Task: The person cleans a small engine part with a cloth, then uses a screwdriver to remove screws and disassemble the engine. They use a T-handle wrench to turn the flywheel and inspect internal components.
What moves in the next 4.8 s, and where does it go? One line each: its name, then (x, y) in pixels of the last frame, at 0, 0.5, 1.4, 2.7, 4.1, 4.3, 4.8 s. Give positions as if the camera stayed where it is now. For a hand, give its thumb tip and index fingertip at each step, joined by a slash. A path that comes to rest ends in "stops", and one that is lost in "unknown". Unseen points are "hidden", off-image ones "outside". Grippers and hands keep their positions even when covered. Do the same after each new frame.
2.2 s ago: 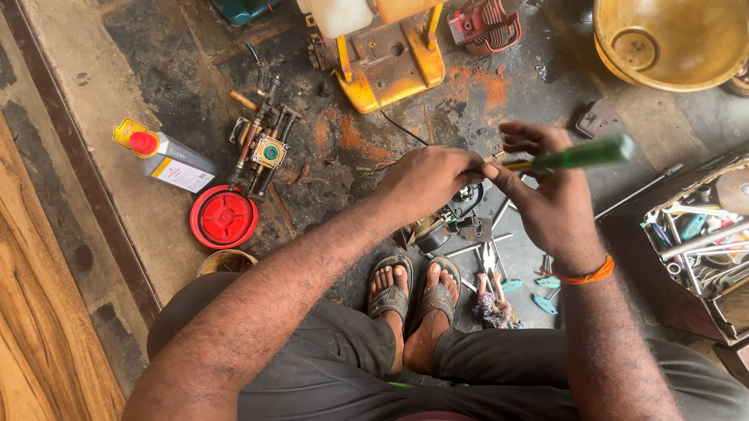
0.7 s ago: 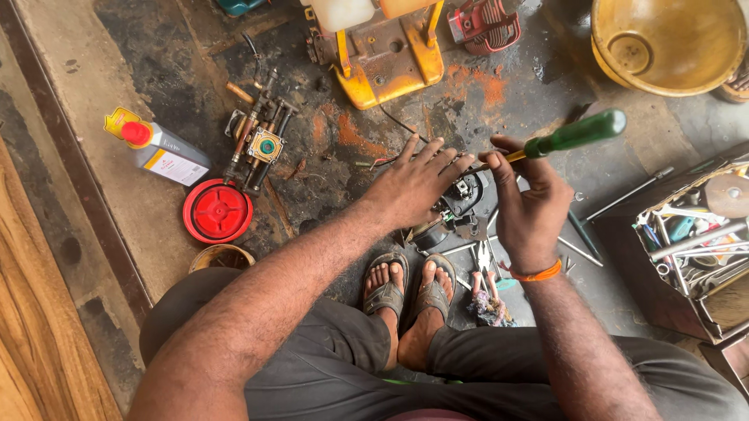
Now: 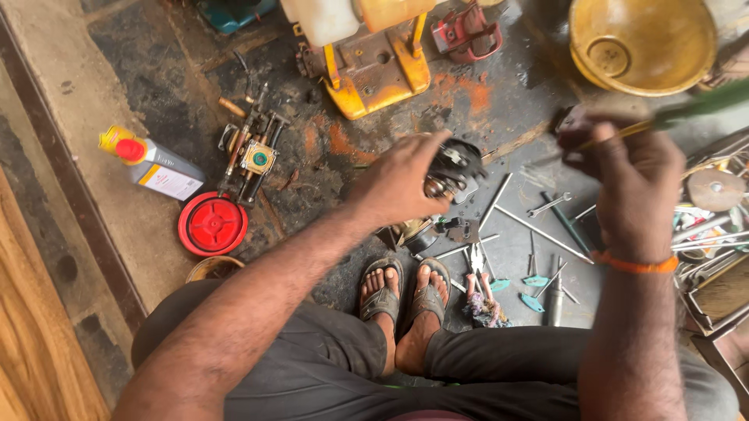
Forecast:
large green-handled screwdriver: (655, 122) (496, 256) (528, 269) stops
carburetor with red knob and cable: (445, 181) (385, 118) (289, 114) (429, 380) outside outside outside
black plastic air filter housing: (459, 160) (367, 110) (307, 100) (414, 370) outside outside outside
left hand: (447, 202)/(445, 127) (392, 152)/(370, 89) (250, 112)/(301, 93) (416, 400)/(440, 345) outside outside outside
right hand: (595, 135)/(583, 128) (498, 269)/(503, 272) (421, 215)/(407, 176) (494, 382)/(469, 360) outside outside outside

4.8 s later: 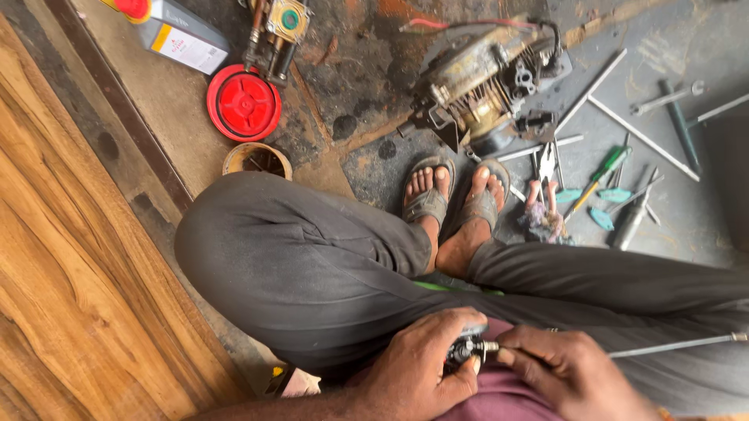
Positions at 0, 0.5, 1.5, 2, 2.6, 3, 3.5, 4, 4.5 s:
carburetor with red knob and cable: (466, 351) (499, 260) outside outside outside (646, 88) (564, 118) (573, 122) (563, 112)
black plastic air filter housing: (470, 331) (480, 229) (636, 83) (603, 36) outside stops
left hand: (474, 366)/(479, 319) (469, 235)/(490, 234) (637, 83)/(615, 103) (607, 38)/(589, 44) outside/(739, 80) (566, 117)/(545, 154) (521, 161)/(520, 174) (518, 169)/(529, 172) (511, 154)/(516, 140)
right hand: (512, 367)/(500, 351) (523, 267)/(511, 243) (620, 169)/(669, 87) (703, 122)/outside (702, 125)/outside (614, 142)/(610, 112) (579, 173)/(557, 147) (595, 172)/(571, 148) (590, 170)/(570, 142)

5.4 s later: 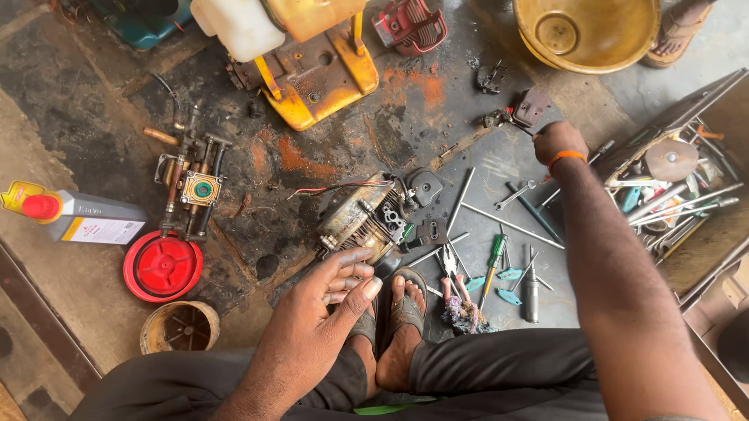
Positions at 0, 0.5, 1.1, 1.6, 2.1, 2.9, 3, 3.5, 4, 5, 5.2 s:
small metal engine block: (365, 219) (365, 219) (378, 227) (385, 218) (381, 215) (389, 202) (388, 198) (402, 225) (398, 226) (400, 225) (405, 224)
left hand: (373, 284)/(370, 253) (352, 260)/(340, 225) (378, 217)/(331, 172) (378, 229)/(351, 171) (366, 231)/(342, 176) (392, 240)/(376, 175) (392, 243)/(377, 180) (414, 282)/(388, 213) (380, 287)/(338, 198) (379, 285)/(347, 196) (383, 285)/(353, 195)
right hand: (536, 139)/(541, 140) (505, 178)/(514, 164) (456, 218)/(426, 232) (437, 224)/(411, 231) (431, 235)/(403, 236) (450, 199)/(406, 206) (452, 193)/(418, 203) (443, 206)/(441, 177) (430, 237)/(438, 201) (435, 257)/(439, 236) (479, 246)/(492, 239)

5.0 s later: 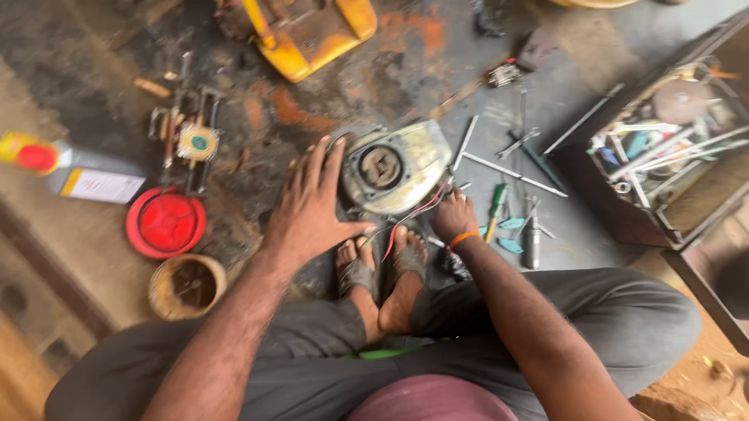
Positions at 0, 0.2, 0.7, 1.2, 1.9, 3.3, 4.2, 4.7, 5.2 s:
small metal engine block: (393, 170) (399, 169) (397, 169) (396, 173) (396, 174) (363, 160) (342, 166) (345, 166) (349, 166)
teal T-handle hex key: (511, 223) (513, 216) (519, 191) (529, 153) (449, 167) (413, 134) stops
steel T-wrench with thick handle: (645, 154) (645, 154) (645, 154) (645, 154) (645, 154) (645, 154) (645, 154) (736, 107) (735, 74)
left hand: (374, 231)/(338, 140) (377, 231)/(344, 139) (372, 216)/(341, 136) (375, 186)/(385, 146) (380, 192)/(394, 151) (364, 221)/(309, 141) (347, 217)/(292, 158) unknown
right hand: (433, 215)/(437, 194) (478, 202)/(491, 195) (505, 213)/(516, 210) (504, 174)/(514, 157) (434, 182)/(451, 169) (587, 156)/(596, 144) (618, 182)/(634, 180) (712, 145)/(723, 143) (672, 180)/(683, 177)

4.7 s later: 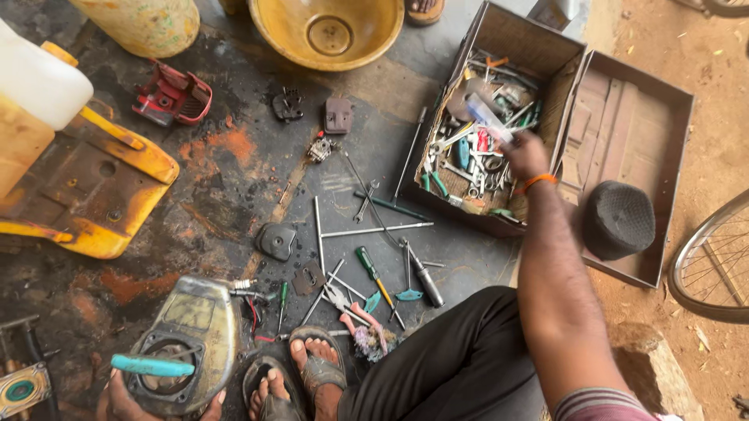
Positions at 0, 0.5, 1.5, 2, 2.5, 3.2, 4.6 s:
small metal engine block: (177, 354) (180, 353) (192, 343) (192, 344) (203, 335) (206, 335) (210, 328)
long T-handle socket wrench with dark green grip: (403, 173) (403, 173) (398, 179) (381, 184) (321, 253) (100, 354) outside
steel T-wrench with thick handle: (486, 117) (474, 94) stops
right hand: (496, 143)/(504, 136) (490, 178)/(498, 170) (395, 213)/(391, 198) (369, 205)/(374, 198) (259, 151)/(297, 146) (61, 291)/(130, 279) (30, 370)/(17, 356)

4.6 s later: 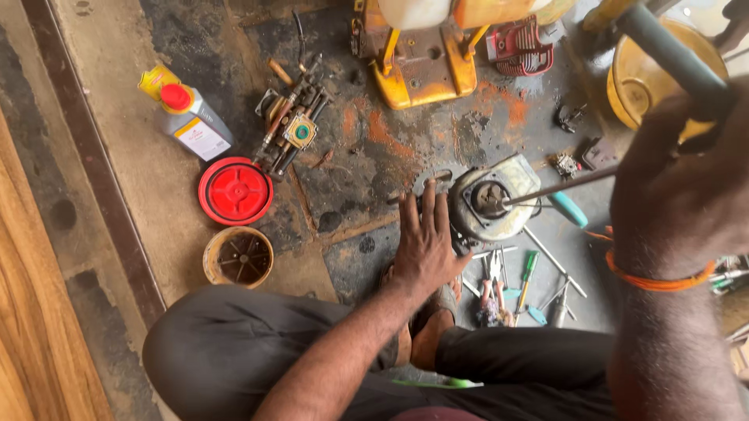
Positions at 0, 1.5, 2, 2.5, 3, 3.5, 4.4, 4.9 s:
long T-handle socket wrench with dark green grip: (603, 174) (613, 157) (664, 149) (654, 158) (643, 169) (683, 167) (655, 164) (659, 160)
right hand: (694, 136)/(698, 123) (621, 102)/(709, 107) (668, 108)/(712, 129) unknown

